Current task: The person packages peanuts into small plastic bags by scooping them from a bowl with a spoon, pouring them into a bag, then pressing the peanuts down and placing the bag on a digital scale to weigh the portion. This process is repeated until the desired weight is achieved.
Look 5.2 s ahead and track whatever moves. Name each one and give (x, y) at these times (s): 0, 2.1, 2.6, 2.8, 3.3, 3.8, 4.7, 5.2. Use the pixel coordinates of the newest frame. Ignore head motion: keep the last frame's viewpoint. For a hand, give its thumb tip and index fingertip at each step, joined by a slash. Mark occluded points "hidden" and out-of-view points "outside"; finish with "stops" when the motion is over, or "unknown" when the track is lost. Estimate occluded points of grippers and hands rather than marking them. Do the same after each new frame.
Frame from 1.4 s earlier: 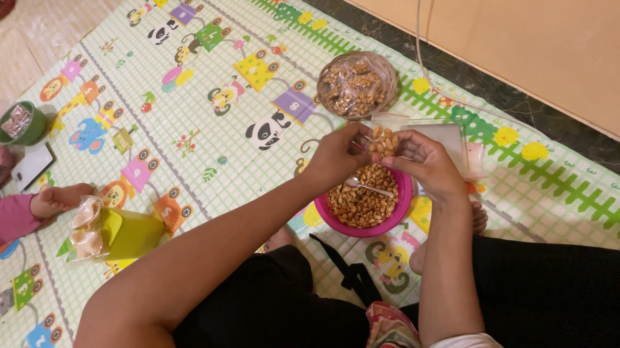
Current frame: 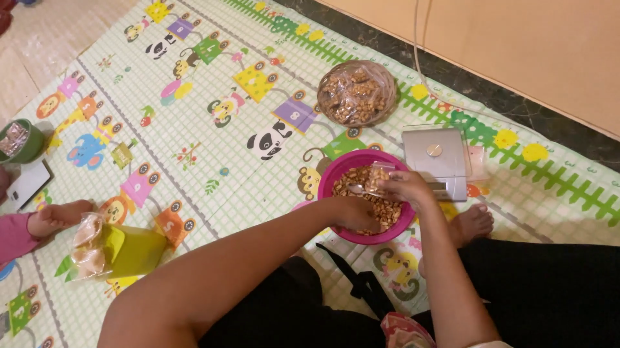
small clear plastic bag: hidden hidden (477, 163) (480, 164) (458, 127) (378, 150) (378, 153) (371, 153)
left hand: (376, 230)/(366, 220) (377, 234)/(366, 222) (376, 229)/(364, 218) (374, 230)/(361, 221) (389, 195)/(383, 183) (362, 146)/(361, 127) (372, 160)/(375, 154) (364, 157)/(371, 148)
right hand: (378, 179)/(385, 174) (511, 135)/(522, 136) (475, 170)/(489, 176) (486, 171)/(493, 177) (460, 134)/(475, 136) (395, 157)/(398, 132) (368, 165)/(377, 145) (374, 162)/(374, 138)

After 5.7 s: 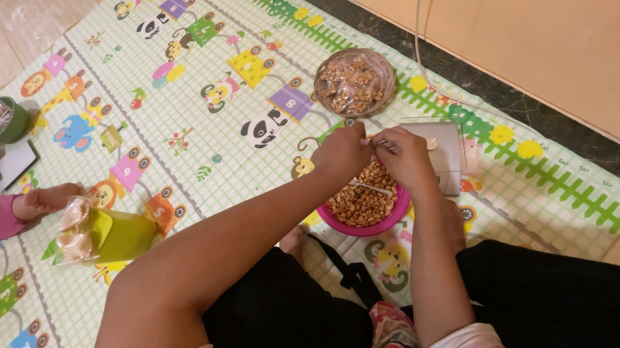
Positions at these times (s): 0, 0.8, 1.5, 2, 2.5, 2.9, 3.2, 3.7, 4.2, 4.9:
small clear plastic bag: (374, 143) (374, 143) (373, 141) (375, 143) (376, 142) (365, 146) (363, 148) (360, 148) (359, 149) (357, 155)
metal spoon: (370, 187) (370, 187) (370, 187) (370, 187) (370, 187) (370, 187) (370, 187) (363, 182) (359, 179) (355, 186)
left hand: (371, 145)/(361, 141) (358, 152)/(350, 131) (354, 138)/(358, 142) (359, 154)/(358, 134) (369, 143)/(360, 122) (374, 153)/(368, 134) (365, 153)/(359, 132) (362, 154)/(363, 132) (363, 152)/(358, 134) (358, 163)/(356, 139)
right hand: (378, 147)/(372, 144) (395, 145)/(391, 136) (401, 146)/(400, 138) (399, 144)/(398, 137) (396, 142)/(395, 135) (380, 146)/(369, 140) (375, 157)/(373, 151) (371, 189)/(371, 186) (360, 183)/(357, 185) (356, 191)/(356, 192)

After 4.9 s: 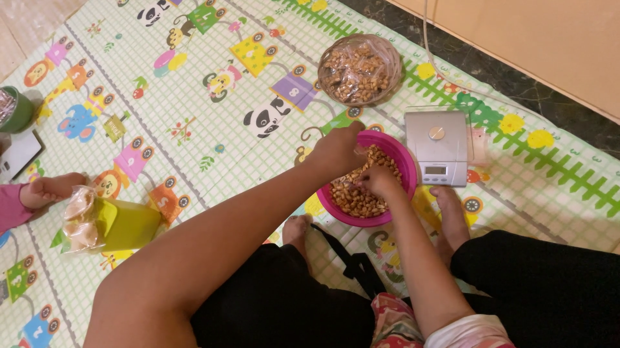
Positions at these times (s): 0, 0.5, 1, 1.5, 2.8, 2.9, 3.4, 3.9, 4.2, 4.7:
metal spoon: (358, 182) (359, 180) (393, 157) (404, 150) (388, 133) (400, 125) (388, 168) (379, 169) (378, 164) (424, 126)
left hand: (362, 156)/(360, 131) (358, 159)/(359, 132) (352, 159)/(357, 130) (359, 162)/(367, 129) (367, 156)/(376, 126) (364, 155)/(372, 125) (363, 155)/(371, 126) (364, 157)/(370, 129) (364, 157)/(370, 129) (357, 156)/(364, 125)
right hand: (361, 185)/(361, 185) (364, 182)/(363, 181) (403, 158)/(397, 157) (422, 152)/(413, 148) (400, 119)/(400, 120) (423, 105)/(419, 109) (382, 169)/(388, 173) (385, 160)/(385, 163) (385, 153)/(386, 157) (446, 110)/(441, 115)

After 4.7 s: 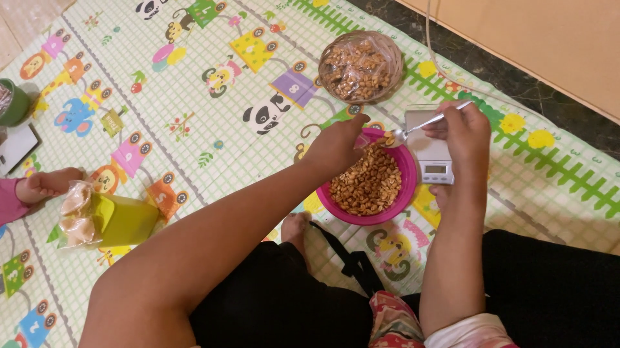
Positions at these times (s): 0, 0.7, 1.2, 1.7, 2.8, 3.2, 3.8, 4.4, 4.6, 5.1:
small clear plastic bag: (363, 142) (365, 145) (362, 143) (361, 143) (360, 143) (363, 144) (368, 138) (367, 139) (364, 147) (354, 161)
metal spoon: (426, 123) (397, 124) (369, 162) (362, 167) (421, 120) (421, 120) (387, 131) (379, 132) (386, 127) (384, 161)
left hand: (357, 152)/(365, 122) (362, 156)/(370, 124) (359, 152)/(365, 123) (357, 154)/(363, 124) (356, 156)/(362, 125) (358, 156)/(364, 126) (359, 159)/(366, 132) (361, 159)/(367, 134) (358, 155)/(364, 132) (345, 150)/(350, 132)
right hand: (448, 108)/(442, 112) (410, 107)/(412, 114) (380, 150)/(381, 153) (363, 162)/(365, 164) (446, 105)/(434, 114) (446, 105)/(434, 113) (379, 121)/(384, 122) (377, 121)/(379, 122) (374, 122)/(375, 125) (381, 146)/(384, 148)

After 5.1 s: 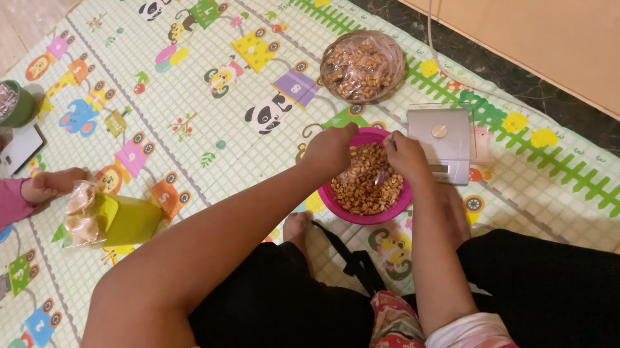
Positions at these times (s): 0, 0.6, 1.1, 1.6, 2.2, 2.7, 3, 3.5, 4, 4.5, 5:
small clear plastic bag: (356, 162) (352, 157) (353, 156) (363, 142) stops
metal spoon: (387, 162) hidden hidden (395, 155) (404, 151) (378, 145) (363, 166) (363, 167) (400, 128) (408, 123) (391, 129)
left hand: (347, 151)/(352, 133) (351, 158)/(354, 140) (349, 161)/(351, 140) (366, 160)/(364, 109) (374, 148)/(366, 121) (366, 141)/(357, 121) (364, 144)/(357, 124) (364, 145)/(359, 125) (361, 149)/(360, 128) (366, 150)/(364, 127) (367, 149)/(364, 127)
right hand: (383, 147)/(386, 149) (342, 180)/(354, 181) (358, 158)/(367, 165) (372, 144)/(369, 141) (381, 135)/(378, 134) (386, 126)/(379, 142) (365, 156)/(360, 163) (366, 153)/(364, 162) (435, 105)/(419, 111) (439, 99)/(422, 106) (405, 117)/(396, 116)

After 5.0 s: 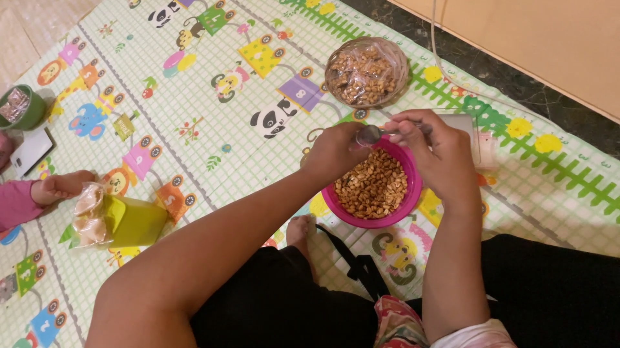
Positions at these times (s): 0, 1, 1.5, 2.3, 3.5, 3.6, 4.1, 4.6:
small clear plastic bag: (363, 141) (359, 140) (361, 142) (364, 148) (378, 149) (380, 147) (378, 136) (380, 135)
metal spoon: (391, 131) (372, 164) (401, 139) (388, 130) (430, 120) (427, 121) (421, 116) (427, 113)
left hand: (368, 151)/(366, 129) (365, 153)/(358, 131) (362, 154)/(359, 134) (369, 157)/(368, 137) (366, 161)/(377, 142) (373, 159)/(378, 138) (366, 155)/(373, 131) (369, 152)/(376, 129)
right hand: (405, 120)/(397, 118) (387, 152)/(380, 160) (423, 124)/(411, 131) (407, 110)/(396, 123) (461, 100)/(447, 110) (458, 100)/(441, 113) (460, 99)/(440, 108) (465, 97)/(450, 104)

